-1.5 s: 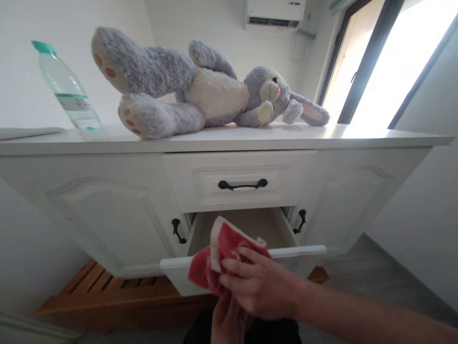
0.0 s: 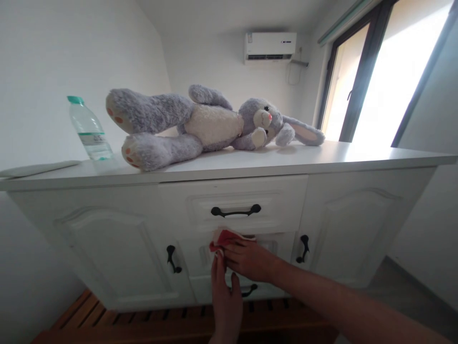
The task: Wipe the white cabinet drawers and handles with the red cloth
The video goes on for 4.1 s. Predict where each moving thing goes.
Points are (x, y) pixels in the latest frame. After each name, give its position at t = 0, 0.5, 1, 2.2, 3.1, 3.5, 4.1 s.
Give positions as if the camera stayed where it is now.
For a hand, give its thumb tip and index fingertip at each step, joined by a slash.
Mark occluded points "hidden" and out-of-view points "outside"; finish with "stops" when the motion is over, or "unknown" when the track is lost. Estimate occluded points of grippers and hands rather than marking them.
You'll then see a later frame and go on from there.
red cloth: (228, 241) (291, 242) (275, 266) (208, 251) (272, 257) (241, 268) (209, 255)
left hand: (229, 271)/(218, 255) (293, 286)/(283, 257) (275, 308)/(266, 280) (208, 286)/(201, 262) (264, 292)/(273, 264) (236, 302)/(240, 272) (213, 284)/(212, 259)
right hand: (230, 267)/(223, 260) (293, 266)/(282, 257) (273, 289)/(263, 279) (202, 279)/(195, 265) (275, 273)/(264, 266) (242, 283)/(236, 272) (211, 278)/(205, 264)

